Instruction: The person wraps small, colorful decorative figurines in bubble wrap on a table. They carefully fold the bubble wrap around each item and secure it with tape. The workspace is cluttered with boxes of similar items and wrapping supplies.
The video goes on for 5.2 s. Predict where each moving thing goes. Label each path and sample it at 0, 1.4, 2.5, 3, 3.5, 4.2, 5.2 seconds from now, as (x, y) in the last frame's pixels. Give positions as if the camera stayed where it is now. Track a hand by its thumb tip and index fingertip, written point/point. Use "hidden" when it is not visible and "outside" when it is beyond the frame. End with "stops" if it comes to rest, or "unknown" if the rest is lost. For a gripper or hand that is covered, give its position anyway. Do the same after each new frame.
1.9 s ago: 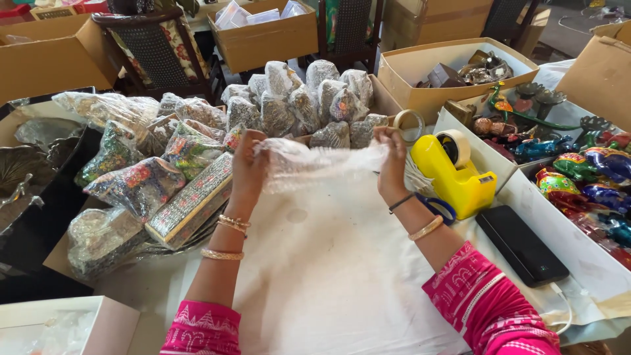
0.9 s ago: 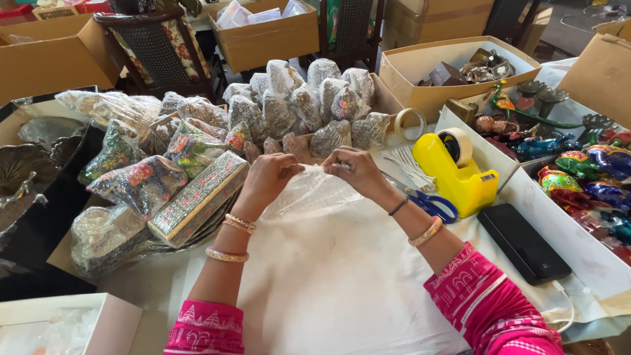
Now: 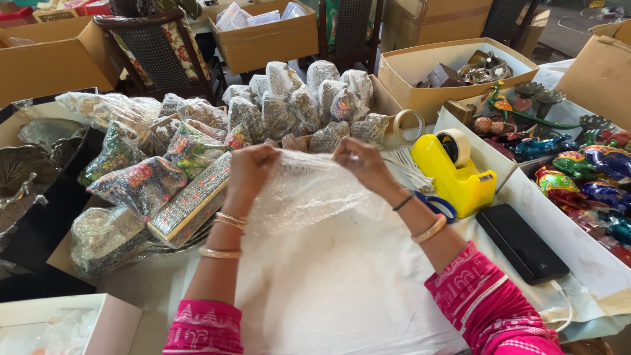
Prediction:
clear bubble wrap sheet: (311, 189) (306, 186) (325, 190) (333, 177) (319, 168) (323, 204) (350, 243)
left hand: (278, 154)/(276, 154) (333, 189)/(329, 170) (307, 200)/(305, 179) (305, 201)/(306, 178) (276, 157)/(274, 149) (292, 174)/(295, 169) (314, 231)/(311, 214)
right hand: (335, 158)/(340, 157) (348, 166)/(347, 164) (356, 211)/(352, 202) (359, 147)/(359, 145) (366, 139)/(366, 133) (360, 186)/(350, 189) (375, 213)/(375, 208)

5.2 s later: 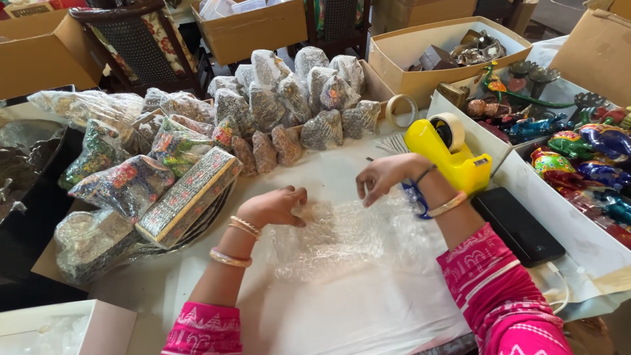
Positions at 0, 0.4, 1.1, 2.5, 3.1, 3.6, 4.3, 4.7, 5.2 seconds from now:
clear bubble wrap sheet: (340, 235) (322, 213) (326, 194) (319, 199) (320, 199) (324, 190) (327, 195) stops
dark blue painted elephant figurine: (605, 142) (605, 142) (605, 142) (605, 142) (605, 142) (605, 142) (609, 148) outside outside
left hand: (304, 224)/(300, 207) (283, 204)/(273, 197) (334, 190)/(326, 162) (311, 214)/(298, 183) (309, 212)/(293, 183) (322, 222)/(322, 192) stops
right hand: (364, 204)/(364, 198) (355, 169)/(351, 162) (321, 210)/(311, 185) (334, 184)/(337, 157) (343, 175)/(352, 151) (344, 142)/(355, 124) (576, 134)/(579, 124) outside outside

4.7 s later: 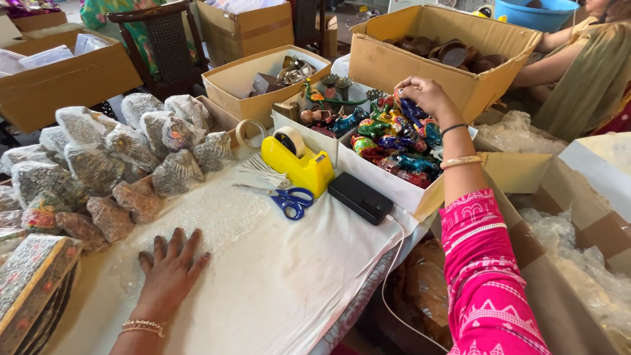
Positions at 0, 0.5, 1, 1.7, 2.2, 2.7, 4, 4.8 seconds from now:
teal painted horse figurine: (416, 163) (416, 163) (416, 163) (416, 163) (416, 163) (410, 157) (242, 170) (191, 220)
dark blue painted elephant figurine: (411, 107) (417, 95) (417, 100) (431, 104) (393, 114) stops
left hand: (206, 258)/(196, 231) (207, 258)/(196, 230) (207, 256)/(197, 228) (208, 255)/(198, 229) (208, 254)/(198, 228) (206, 255)/(196, 228) (144, 222)/(157, 218) (193, 240)/(174, 215)
right hand: (402, 91)/(399, 90) (415, 78)/(406, 75) (410, 83)/(402, 80) (420, 94)/(417, 88) (378, 114)/(378, 105) (407, 175)/(406, 151) (251, 167)/(242, 148) (205, 192)/(211, 188)

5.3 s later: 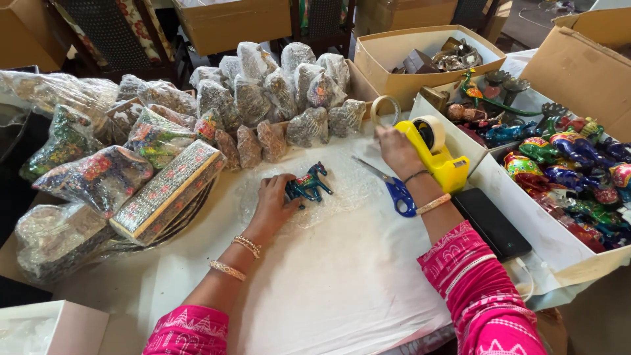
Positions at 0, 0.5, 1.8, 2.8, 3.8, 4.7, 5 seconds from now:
clear bubble wrap sheet: (311, 202) (311, 202) (311, 202) (311, 202) (311, 202) (307, 219) (308, 220)
teal painted horse figurine: (307, 184) (302, 192) (293, 168) (280, 169) (296, 172) (311, 198) (316, 203)
left hand: (299, 202)/(294, 177) (299, 199)/(289, 179) (300, 177)/(292, 165) (278, 171)/(273, 168) (292, 181)/(289, 168) (257, 189)/(252, 179) (256, 181)/(251, 182)
right hand: (381, 138)/(378, 138) (309, 184)/(302, 180) (339, 151)/(322, 164) (299, 192)/(300, 177) (294, 197)/(289, 181) (321, 208)/(306, 183) (336, 222)/(310, 190)

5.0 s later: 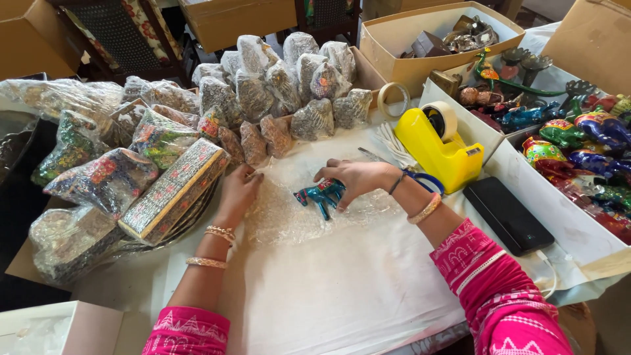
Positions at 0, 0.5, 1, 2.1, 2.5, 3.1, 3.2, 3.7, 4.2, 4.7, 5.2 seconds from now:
clear bubble wrap sheet: (315, 212) (315, 208) (335, 202) (340, 202) (337, 204) (342, 193) (341, 190) (330, 197) (328, 201) (325, 197) (329, 204)
left hand: (262, 175)/(258, 177) (260, 170)/(256, 174) (306, 180)/(311, 170) (319, 205)/(319, 176) (324, 208)/(320, 175) (325, 207)/(323, 178) (325, 207)/(323, 178) (319, 204)/(307, 173) (307, 184)/(283, 163) (301, 183)/(298, 158) (299, 194)/(307, 174)
right hand: (343, 213)/(315, 182) (330, 212)/(318, 183) (333, 210)/(317, 181) (329, 172)/(323, 158) (321, 189)/(323, 178) (355, 152)/(359, 148) (346, 144)/(352, 142) (321, 168)/(313, 155) (319, 190)/(306, 170) (320, 191)/(310, 138) (319, 193)/(321, 180)

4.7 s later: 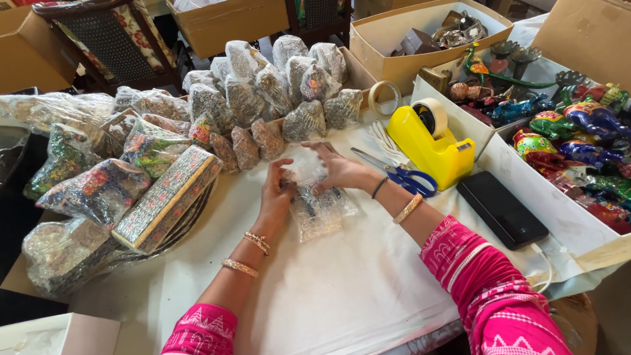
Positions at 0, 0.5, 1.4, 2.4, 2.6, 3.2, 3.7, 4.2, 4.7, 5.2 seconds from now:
clear bubble wrap sheet: (317, 200) (321, 207) (320, 209) (322, 210) (330, 208) (317, 200) (313, 194) (308, 203) (318, 201) (316, 203)
left hand: (295, 187)/(290, 162) (293, 198)/(300, 178) (295, 197)/(305, 184) (299, 206)/(303, 197) (315, 218)/(326, 202) (339, 226)/(331, 212) (320, 201)/(315, 196) (274, 231)/(276, 201) (308, 207)/(308, 204) (314, 207)/(303, 181)
right hand: (314, 194)/(302, 142) (312, 196)/(314, 183) (327, 187)/(309, 182) (318, 189)/(314, 189) (320, 188)/(317, 185) (329, 193)/(313, 189) (332, 199)/(315, 190) (323, 193)/(313, 193) (319, 195)/(318, 186) (321, 197)/(313, 192)

